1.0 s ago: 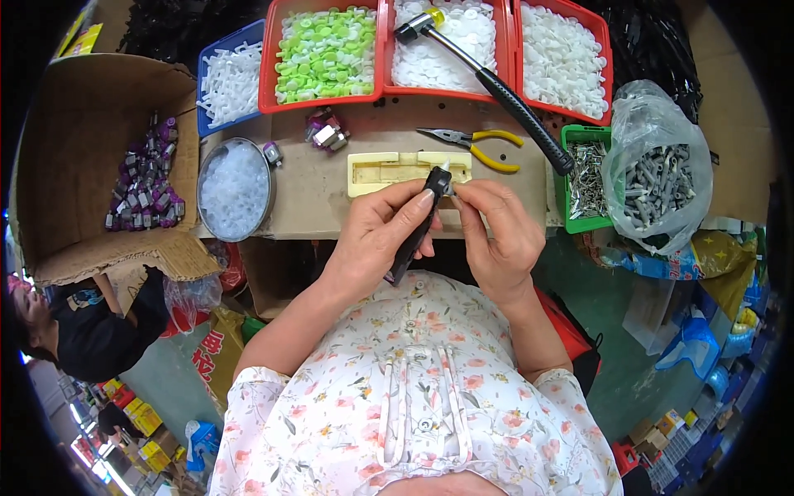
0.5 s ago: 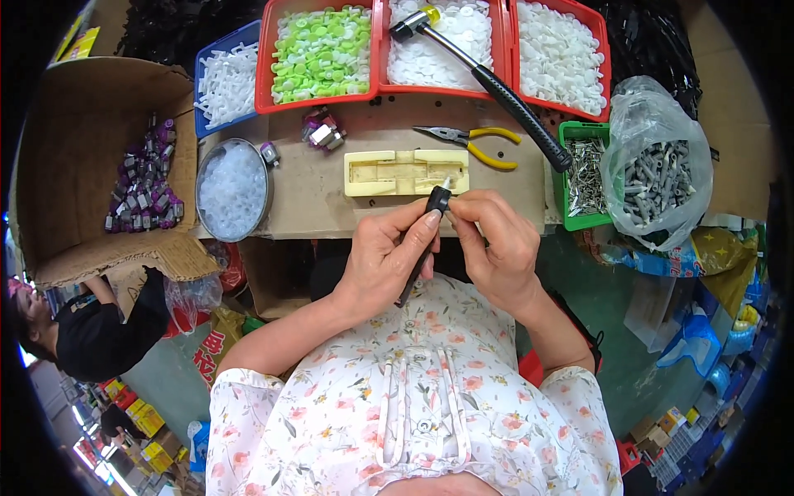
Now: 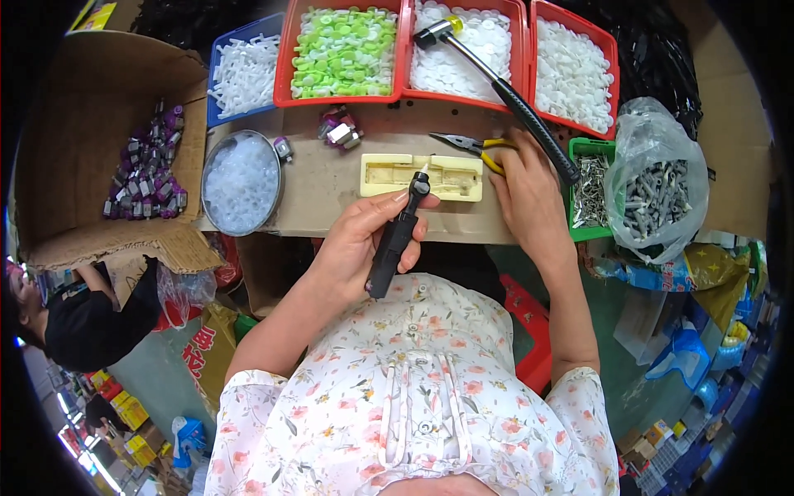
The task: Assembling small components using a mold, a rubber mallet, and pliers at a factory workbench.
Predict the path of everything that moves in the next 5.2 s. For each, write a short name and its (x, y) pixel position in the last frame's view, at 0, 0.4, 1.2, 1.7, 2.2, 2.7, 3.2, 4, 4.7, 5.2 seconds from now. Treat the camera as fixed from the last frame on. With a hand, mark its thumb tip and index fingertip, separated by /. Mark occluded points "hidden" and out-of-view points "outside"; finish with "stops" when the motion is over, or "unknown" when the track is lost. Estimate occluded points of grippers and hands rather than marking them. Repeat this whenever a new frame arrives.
black plastic assembly with white tip: (398, 236) (389, 234) (401, 237) (395, 237) (410, 243) (381, 259) (319, 263) (342, 269) hidden hidden
yellow-handled pliers: (481, 148) (494, 162) (477, 211) (471, 213) (482, 225) (487, 225) (464, 210) (448, 233) (497, 155) (487, 156)
left hand: (397, 190)/(431, 202) (384, 188)/(421, 199) (400, 191)/(431, 203) (393, 190)/(422, 204) (441, 245)/(439, 215) (418, 273)/(422, 251) (350, 285)/(365, 262) (374, 292)/(389, 271) (286, 182)/(289, 162) (271, 4)/outside
right hand: (498, 171)/(502, 154) (516, 180)/(515, 169) (492, 232)/(488, 213) (476, 244)/(489, 213) (497, 249)/(497, 225) (511, 222)/(508, 215) (493, 212)/(479, 200) (476, 217)/(464, 205) (500, 173)/(504, 142) (498, 183)/(496, 138)

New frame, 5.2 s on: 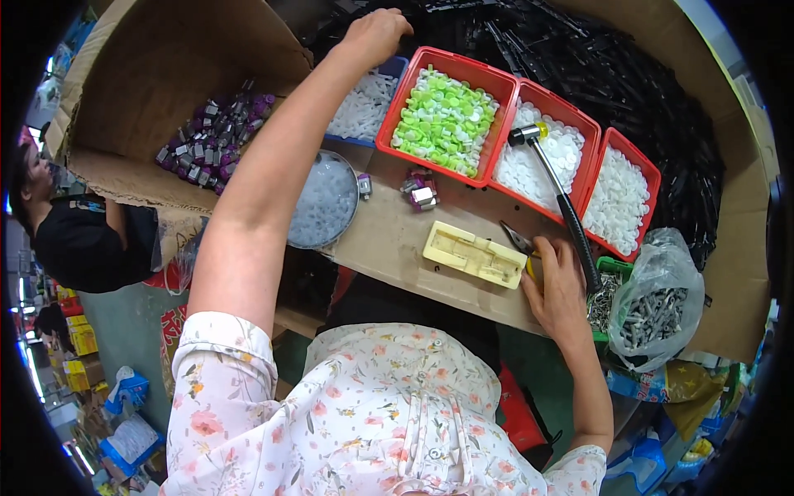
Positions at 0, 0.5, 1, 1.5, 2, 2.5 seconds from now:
black plastic housing: hidden (445, 64) (487, 261) (470, 252) (478, 253) (479, 253)
left hand: (388, 37)/(406, 25) (426, 77)/(433, 55) (468, 288)/(503, 275) (477, 279)/(493, 246) (483, 298)/(494, 272) (451, 284)/(464, 257)
right hand: (530, 275)/(541, 238) (533, 279)/(545, 241) (504, 255)/(506, 225) (501, 290)/(508, 268) (515, 279)/(517, 267) (514, 281)/(514, 270)

